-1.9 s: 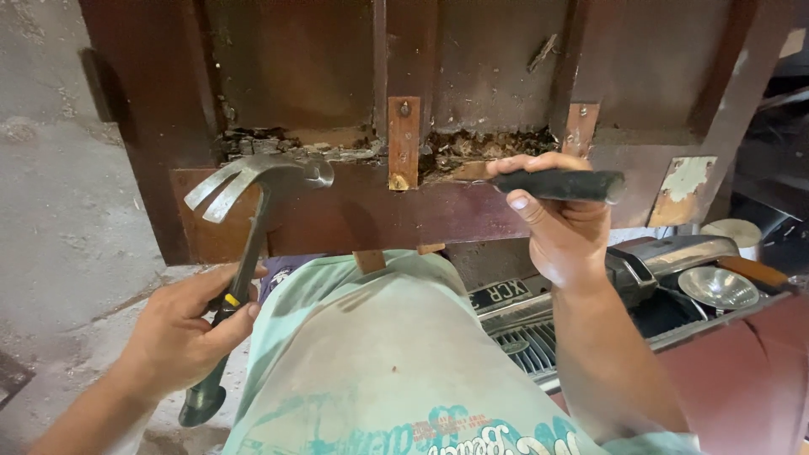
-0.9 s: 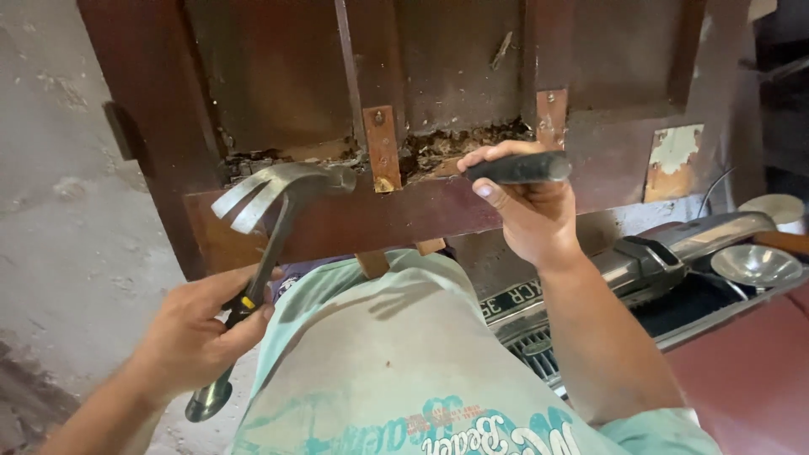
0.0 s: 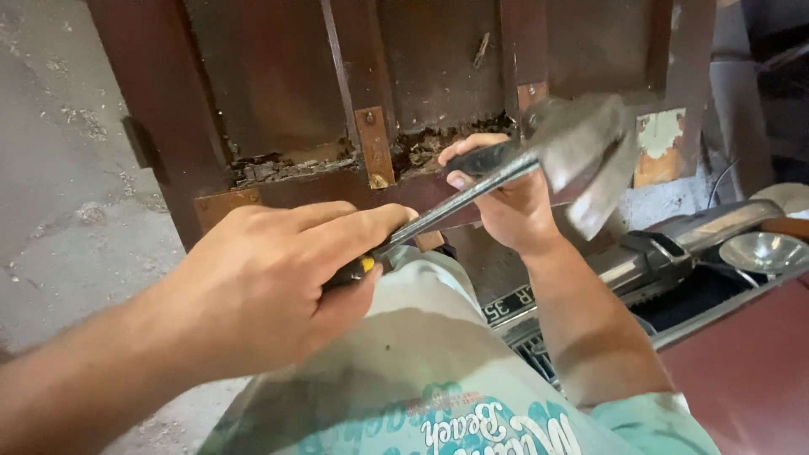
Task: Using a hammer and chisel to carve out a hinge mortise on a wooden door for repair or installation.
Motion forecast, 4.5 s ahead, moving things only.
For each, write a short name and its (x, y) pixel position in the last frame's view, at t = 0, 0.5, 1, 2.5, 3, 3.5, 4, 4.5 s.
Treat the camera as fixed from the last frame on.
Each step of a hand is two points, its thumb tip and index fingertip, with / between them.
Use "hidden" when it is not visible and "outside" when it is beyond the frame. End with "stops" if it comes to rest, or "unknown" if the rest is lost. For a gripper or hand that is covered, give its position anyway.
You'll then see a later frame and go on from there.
steel claw hammer with black and yellow grip: (423, 224) (388, 219) (278, 244) (266, 175) (269, 181) stops
chisel with black handle: (478, 161) (458, 158) (463, 136) (486, 134) (481, 132) (464, 134) (466, 136) (481, 130)
left hand: (358, 272)/(406, 213) (333, 273)/(377, 218) (266, 285)/(284, 253) (285, 173)/(255, 159) (290, 172)/(260, 154) (288, 173)/(264, 152) (295, 181)/(264, 152) (255, 175)/(158, 174)
right hand: (452, 180)/(460, 155) (440, 172)/(438, 156) (442, 161)/(448, 126) (511, 134)/(486, 132) (498, 141)/(480, 137) (479, 136)/(462, 137) (482, 143)/(464, 137) (499, 135)/(481, 137)

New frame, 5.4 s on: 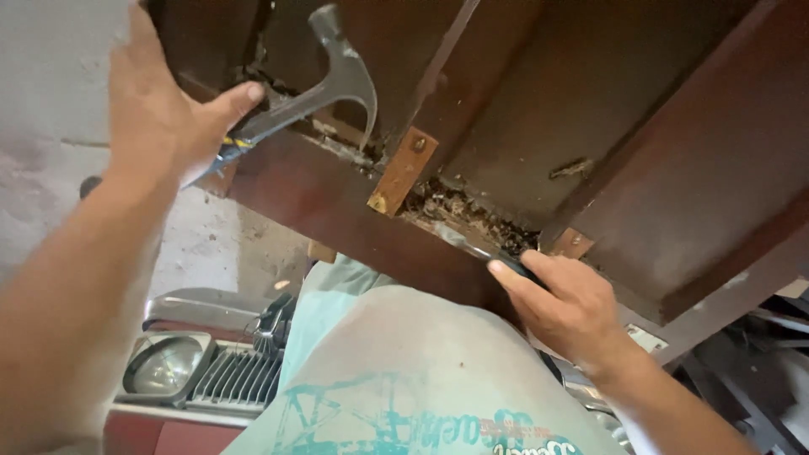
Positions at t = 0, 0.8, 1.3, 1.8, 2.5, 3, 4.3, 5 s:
chisel with black handle: (501, 259) (482, 247) (467, 240) (502, 262) (511, 273) (497, 263) (500, 273) (510, 276)
left hand: (254, 89)/outside (254, 83)/outside (256, 80)/(133, 0) (256, 84)/outside (255, 83)/(133, 1) (256, 84)/outside (277, 124)/(180, 6) (275, 117)/(178, 4)
right hand: (519, 273)/(498, 271) (497, 267)/(478, 253) (482, 252)/(460, 245) (515, 277)/(499, 272) (524, 289)/(504, 279) (516, 282)/(490, 272) (510, 288)/(491, 280) (515, 295)/(499, 285)

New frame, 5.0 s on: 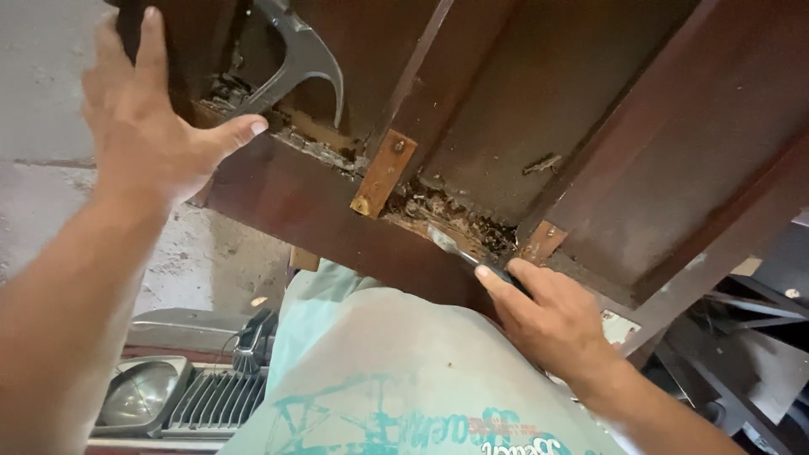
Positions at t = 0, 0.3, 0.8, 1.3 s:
chisel with black handle: (493, 267) (480, 261) (496, 264) (509, 272)
right hand: (499, 285)/(483, 275) (493, 276)/(475, 268) (511, 276)/(488, 271) (510, 286)/(521, 262)

